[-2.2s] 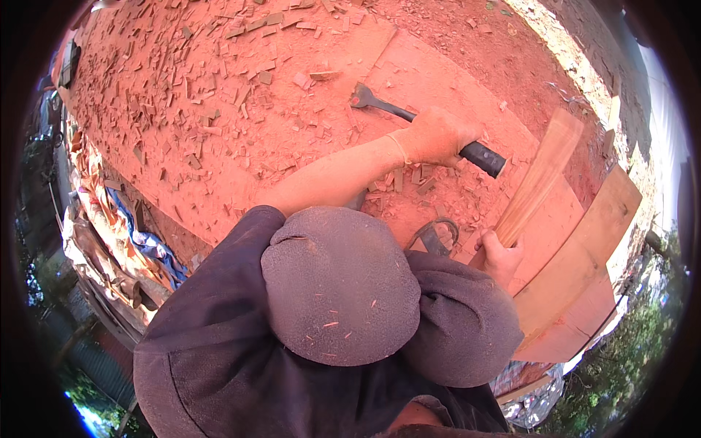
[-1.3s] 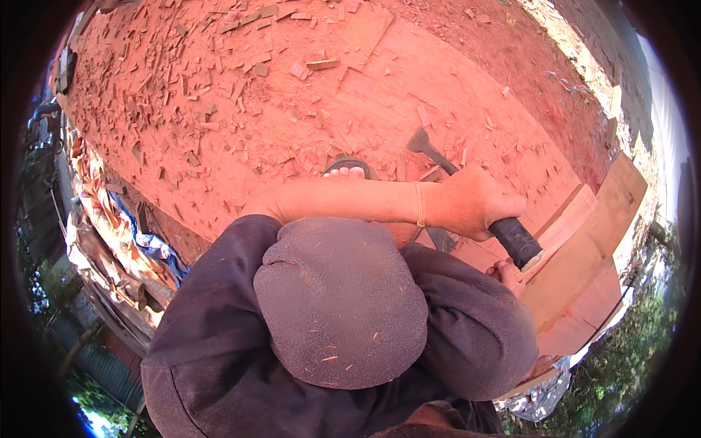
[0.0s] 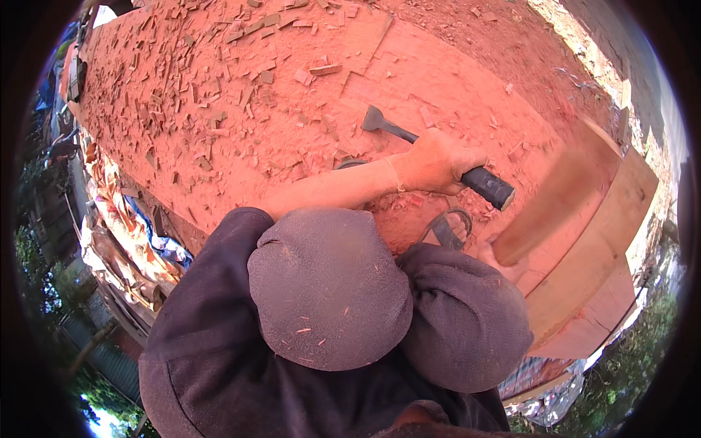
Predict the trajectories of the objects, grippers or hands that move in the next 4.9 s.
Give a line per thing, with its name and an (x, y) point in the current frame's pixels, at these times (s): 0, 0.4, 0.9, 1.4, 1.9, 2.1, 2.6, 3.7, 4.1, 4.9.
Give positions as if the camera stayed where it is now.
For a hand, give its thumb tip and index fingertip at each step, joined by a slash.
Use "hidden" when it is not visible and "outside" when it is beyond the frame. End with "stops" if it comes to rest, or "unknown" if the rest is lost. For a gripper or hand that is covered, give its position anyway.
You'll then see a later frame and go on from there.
wide chisel with black handle: (413, 139) (416, 136) (415, 136) (406, 128) (394, 126) (392, 132) (391, 126) (383, 123) (372, 116) (330, 121)
long wooden mallet stick: (551, 204) (584, 287) (580, 275) (528, 182) (505, 177) (562, 212) (576, 243) (508, 162) (493, 155) (494, 174)
left hand: (464, 178)/(469, 164) (472, 168)/(469, 158) (468, 170)/(467, 161) (461, 163)/(463, 152) (449, 165)/(454, 154) (441, 174)/(452, 161) (447, 163)/(449, 147) (442, 154)/(440, 141) (432, 143)/(431, 129) (391, 163)/(394, 146)
right hand: (501, 256)/(517, 241) (539, 253)/(553, 245) (544, 257)/(554, 249) (495, 237)/(508, 228) (483, 223)/(494, 219) (506, 246)/(515, 240) (528, 235)/(539, 226) (476, 212)/(485, 210) (477, 201)/(489, 195) (480, 229)/(485, 224)

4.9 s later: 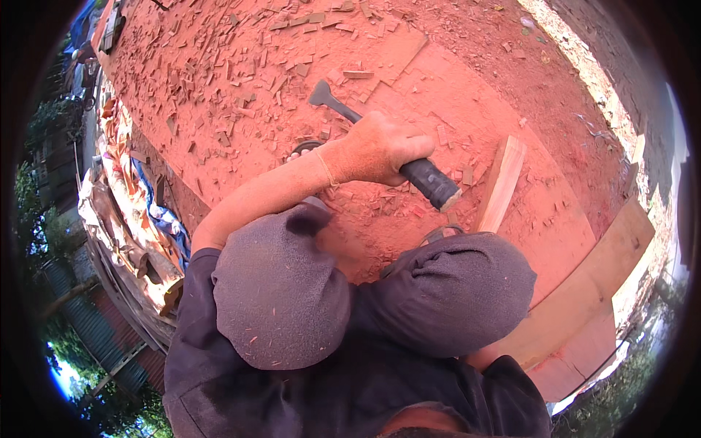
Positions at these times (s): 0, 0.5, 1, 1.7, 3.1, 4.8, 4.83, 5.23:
wide chisel with black handle: (356, 118) (427, 126) (386, 151) (411, 149) (402, 137) (412, 142) (413, 142) (398, 134)
long wooden mallet stick: (496, 199) (488, 200) (469, 199) (527, 381) (479, 243) (536, 318) (536, 331) (482, 255)
left hand: (403, 168)/(409, 152) (458, 186)/(467, 167) (422, 210)/(424, 187) (451, 198)/(459, 186) (447, 187)/(454, 176) (444, 189)/(458, 180) (447, 188)/(459, 180) (438, 184)/(444, 170)
right hand: (475, 249)/(479, 246) (443, 235)/(448, 233) (414, 231)/(416, 230) (519, 363)/(526, 358) (427, 290)/(446, 289) (476, 294)/(478, 293) (485, 302)/(487, 301) (419, 283)/(428, 284)

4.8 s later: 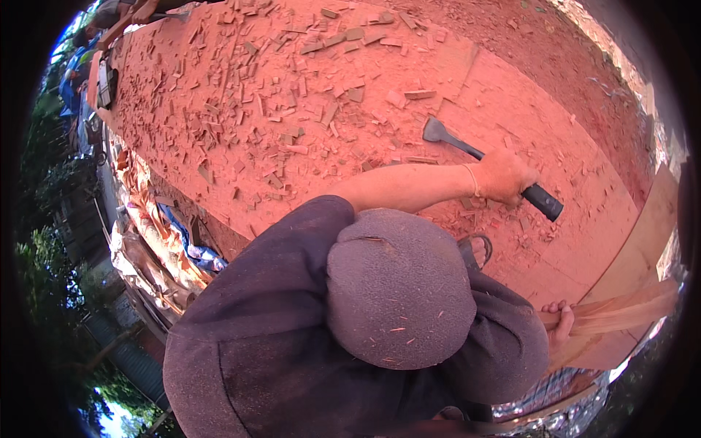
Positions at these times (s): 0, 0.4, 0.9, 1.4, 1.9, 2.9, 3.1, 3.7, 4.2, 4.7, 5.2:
wide chisel with black handle: (480, 155) (474, 155) (481, 174) (482, 173) (480, 168) (479, 171) (473, 169) (468, 169) (463, 166) (466, 158) (466, 155)
long wooden mallet stick: (608, 315) (555, 254) (604, 321) (599, 356) (566, 310) (598, 343) (549, 247) (555, 247) (548, 239) (612, 372) (604, 344)
left hand: (519, 197)/(529, 188) (518, 198)/(523, 186) (524, 215)/(528, 205) (527, 211)/(529, 200) (519, 207)/(541, 183) (523, 207)/(524, 196) (517, 208)/(519, 200) (512, 209)/(515, 200) (508, 204)/(509, 195) (520, 197)/(518, 187) (518, 192)/(516, 183)
right hand: (566, 299)/(566, 297) (504, 291)/(511, 289) (563, 320)/(573, 317) (598, 337)/(602, 329) (581, 292)/(579, 289) (575, 315)/(577, 312) (517, 287)/(523, 285) (505, 288)/(513, 287) (506, 285)/(513, 283) (615, 347)/(616, 338) (599, 318)/(604, 311)

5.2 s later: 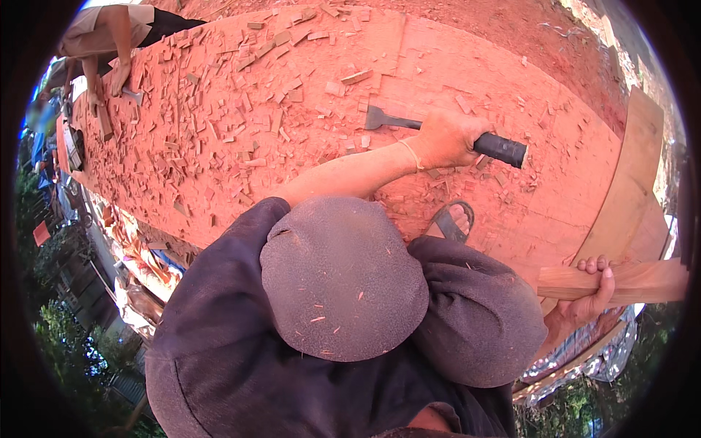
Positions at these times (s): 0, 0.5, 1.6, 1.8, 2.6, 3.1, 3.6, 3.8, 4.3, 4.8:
wide chisel with black handle: (417, 125) (419, 126) (415, 119) (423, 137) (428, 98) (424, 99) (419, 106) (434, 46) (410, 120) (405, 119)
long wooden mallet stick: (616, 284) (616, 273) (528, 178) (570, 217) (578, 216) (611, 238) (632, 265) (614, 254) (596, 242) (533, 167)
left hand: (481, 148)/(476, 139) (486, 153)/(476, 139) (472, 151)/(470, 139) (475, 167)/(476, 157) (485, 120)/(484, 109) (483, 121)/(482, 113) (472, 130)/(474, 122) (471, 95)/(478, 88) (470, 142)/(467, 133) (470, 139)/(465, 130)
right hand: (603, 258)/(606, 249) (599, 255)/(601, 248) (495, 238)/(502, 235) (523, 247)/(526, 241) (545, 236)/(548, 233) (598, 208)/(597, 201) (621, 252)/(619, 246) (596, 247)/(593, 240) (556, 254)/(556, 248) (494, 229)/(505, 220)

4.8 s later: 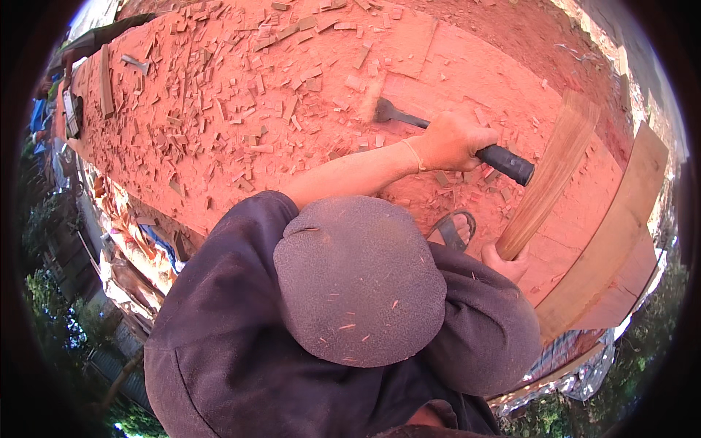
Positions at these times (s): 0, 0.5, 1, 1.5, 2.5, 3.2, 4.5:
wide chisel with black handle: (424, 124) (424, 123) (427, 141) (418, 129) (423, 133) (416, 130) (416, 126)
long wooden mallet stick: (541, 188) (533, 187) (581, 249) (543, 189) (544, 208) (618, 329) (587, 217)
left hand: (485, 153)/(482, 144) (482, 152)/(483, 144) (478, 176)/(479, 168) (482, 159)/(479, 150) (471, 160)/(471, 152) (472, 157)/(471, 149) (471, 158)/(470, 147)
right hand: (496, 243)/(507, 236) (500, 238)/(508, 234) (529, 274)/(534, 271) (510, 243)/(517, 241) (511, 244)/(521, 239) (623, 314)/(622, 304) (527, 255)/(538, 250)

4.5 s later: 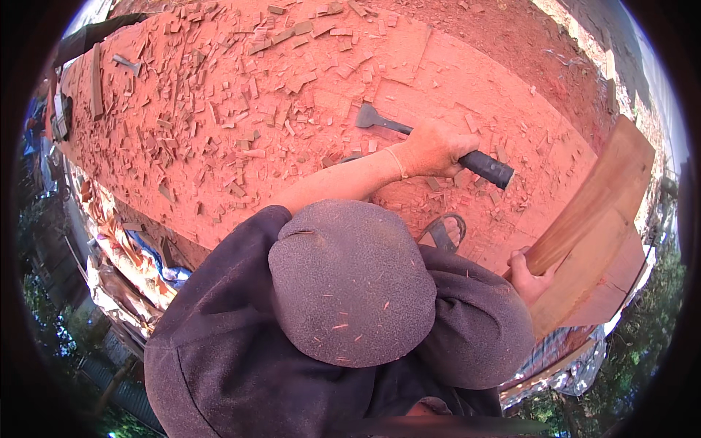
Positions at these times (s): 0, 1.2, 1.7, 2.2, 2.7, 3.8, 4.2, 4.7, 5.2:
wide chisel with black handle: (409, 131) (435, 113) (430, 107) (430, 101) (433, 102) (421, 101) (415, 97) stops
long wooden mallet stick: (575, 217) (571, 259) (573, 248) (618, 281) (619, 269) (556, 190) (529, 165) (600, 239) (596, 213)
left hand: (462, 163)/(462, 152) (486, 145)/(487, 135) (485, 135)/(486, 128) (487, 120)/(487, 113) (487, 121)/(488, 114) (478, 127)/(477, 119) (476, 122)/(473, 112) (473, 116)/(471, 106) (477, 113)/(470, 104)
right hand: (517, 255)/(528, 250) (513, 270)/(521, 266) (518, 265)/(518, 268) (619, 256)/(618, 244) (600, 238)/(601, 233) (512, 241)/(520, 238) (492, 207)/(503, 202) (557, 249)/(562, 246) (560, 195)/(561, 197)

